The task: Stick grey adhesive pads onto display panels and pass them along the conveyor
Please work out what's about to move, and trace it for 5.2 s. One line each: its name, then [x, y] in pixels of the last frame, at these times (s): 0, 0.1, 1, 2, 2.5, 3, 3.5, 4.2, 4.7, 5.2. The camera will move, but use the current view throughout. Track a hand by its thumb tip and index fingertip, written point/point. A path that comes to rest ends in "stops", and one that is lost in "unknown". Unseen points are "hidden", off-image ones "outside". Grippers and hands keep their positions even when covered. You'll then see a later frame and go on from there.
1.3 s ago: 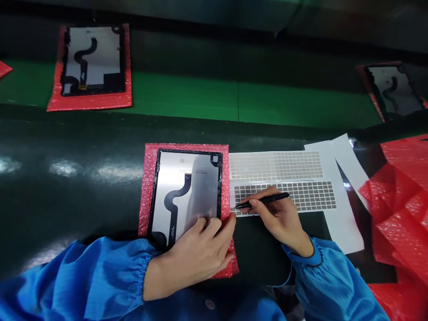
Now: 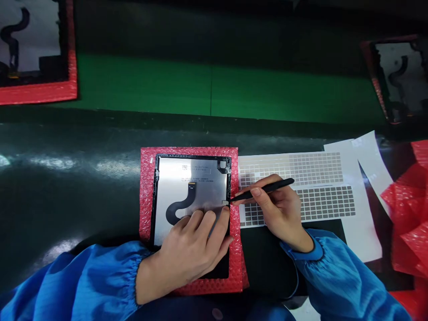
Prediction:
black tweezers: [262, 190] [262, 190] [282, 165] [276, 182] [277, 178] [244, 170] [186, 173] [186, 174] [188, 173] [279, 175]
small grey adhesive pad: hidden hidden hidden hidden [240, 189] [205, 186] [161, 188] stops
left hand: [226, 235]/[227, 208] [226, 236]/[227, 208] [249, 230]/[245, 197] [242, 225]/[243, 193] [242, 224]/[243, 192] [217, 251]/[217, 214] [194, 231]/[200, 204] [192, 231]/[196, 204] [194, 238]/[201, 204] [149, 192]/[142, 204]
right hand: [252, 188]/[252, 189] [251, 187]/[252, 189] [271, 164]/[272, 165] [261, 185]/[261, 178] [264, 178]/[263, 177] [235, 163]/[238, 169] [172, 169]/[179, 175] [172, 171]/[178, 175] [174, 169]/[179, 173] [271, 165]/[272, 170]

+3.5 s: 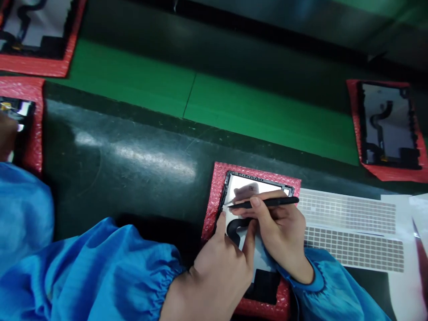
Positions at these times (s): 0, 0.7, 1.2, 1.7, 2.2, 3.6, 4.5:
black tweezers: [264, 202] [261, 202] [265, 202] [359, 228] [382, 245] [407, 250] [331, 262]
display panel on red bubble sleeve: [254, 235] [254, 235] [254, 235] [255, 245] [255, 196] [177, 62] [177, 62]
display panel on red bubble sleeve: [389, 125] [389, 125] [389, 125] [389, 125] [389, 125] [295, 240] [245, 234]
left hand: [241, 252]/[250, 227] [243, 252]/[247, 225] [241, 259]/[250, 227] [214, 208]/[205, 217] [238, 160]/[216, 139] [246, 211]/[217, 199] [265, 293]/[279, 278]
right hand: [250, 196]/[251, 201] [247, 196]/[248, 199] [250, 195]/[251, 198] [352, 217]/[348, 219] [381, 235]/[366, 233] [415, 243]/[390, 235] [317, 258]/[309, 254]

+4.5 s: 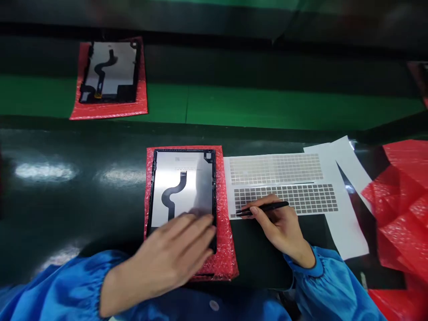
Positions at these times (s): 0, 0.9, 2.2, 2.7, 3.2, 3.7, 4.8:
black tweezers: [263, 209] [266, 200] [239, 171] [264, 158] [262, 150] [262, 150] [253, 161]
small grey adhesive pad: [233, 216] [236, 213] [212, 186] hidden hidden hidden [216, 187]
small grey adhesive pad: hidden hidden hidden hidden hidden [233, 157] [220, 172]
left hand: [202, 247]/[213, 231] [228, 255]/[236, 231] [215, 218]/[215, 189] [226, 210]/[222, 188] [242, 206]/[236, 169] [242, 204]/[236, 168] [222, 240]/[220, 205]
right hand: [250, 209]/[248, 208] [258, 198]/[257, 201] [232, 172]/[232, 171] [255, 157]/[257, 157] [252, 150]/[254, 149] [252, 151]/[253, 149] [248, 154]/[250, 158]

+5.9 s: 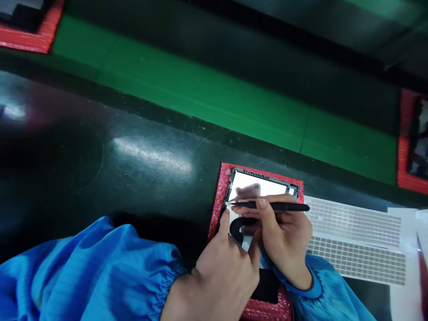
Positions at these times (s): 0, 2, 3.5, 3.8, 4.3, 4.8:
black tweezers: [270, 206] [386, 253] outside outside [365, 257] [349, 250]
display panel on red bubble sleeve: [255, 234] [284, 102] [265, 114] stops
display panel on red bubble sleeve: [419, 141] [419, 141] [342, 154] [259, 258] [242, 245] [242, 245]
left hand: [245, 259]/[249, 237] [274, 107]/[269, 89] [327, 148]/[317, 132] [224, 283]/[188, 261] [216, 280]/[209, 283] [294, 293]/[297, 254]
right hand: [256, 197]/[256, 202] [386, 249]/[368, 240] outside/[419, 259] outside [357, 250]/[347, 245] [334, 243]/[331, 240]

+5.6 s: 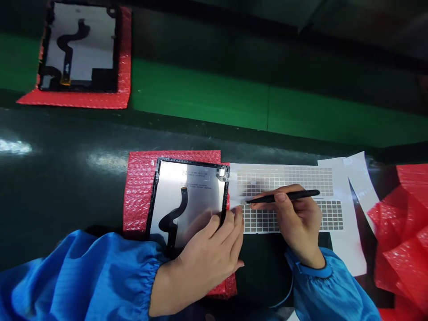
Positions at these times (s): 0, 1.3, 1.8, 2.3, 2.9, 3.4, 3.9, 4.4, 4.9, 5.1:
black tweezers: [283, 197] [258, 203] [259, 202] [279, 206] [279, 190] [277, 168] [278, 166] [278, 162] [228, 181] [194, 182]
small grey adhesive pad: [243, 202] [221, 209] stops
small grey adhesive pad: hidden hidden hidden hidden hidden hidden hidden [241, 169] [184, 190] [154, 191]
left hand: [245, 260]/[244, 220] [223, 252]/[223, 214] [221, 251]/[221, 216] [234, 257]/[239, 225] [249, 254]/[246, 213] [248, 235]/[241, 185] [247, 232]/[242, 185] [247, 229]/[242, 184] [197, 256]/[211, 224] [176, 285]/[191, 279]
right hand: [277, 190]/[273, 195] [246, 200]/[246, 199] [250, 200]/[250, 198] [267, 205]/[266, 200] [265, 190]/[265, 184] [264, 166]/[264, 164] [263, 167]/[263, 163] [268, 159]/[268, 161] [220, 175]/[220, 179] [186, 176]/[185, 181]

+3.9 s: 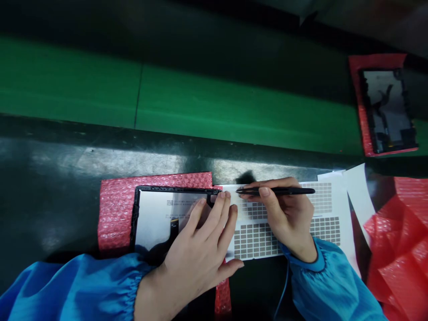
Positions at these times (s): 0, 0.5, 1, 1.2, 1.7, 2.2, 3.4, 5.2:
black tweezers: [276, 191] [276, 187] [218, 229] [176, 233] [173, 220] [171, 220] [275, 226] [330, 231]
display panel on red bubble sleeve: [174, 248] [174, 248] [174, 248] [174, 248] [174, 248] [174, 248] [167, 266] [133, 59]
display panel on red bubble sleeve: [388, 110] [388, 110] [388, 110] [388, 110] [388, 110] [388, 110] [388, 110] [306, 96]
small grey adhesive pad: hidden [234, 194] [165, 236] [127, 241] [132, 227] [131, 227] [134, 227] hidden
left hand: [242, 259]/[235, 207] [242, 255]/[236, 205] [188, 292]/[203, 255] outside [170, 288]/[183, 257] [173, 296]/[179, 267] [112, 252]/[107, 264] [252, 63]/[239, 62]
right hand: [259, 190]/[259, 186] [265, 182]/[265, 184] [208, 220]/[208, 222] [165, 223]/[165, 229] [161, 215]/[164, 214] [159, 215]/[161, 215] [268, 217]/[268, 215] [341, 225]/[320, 219]

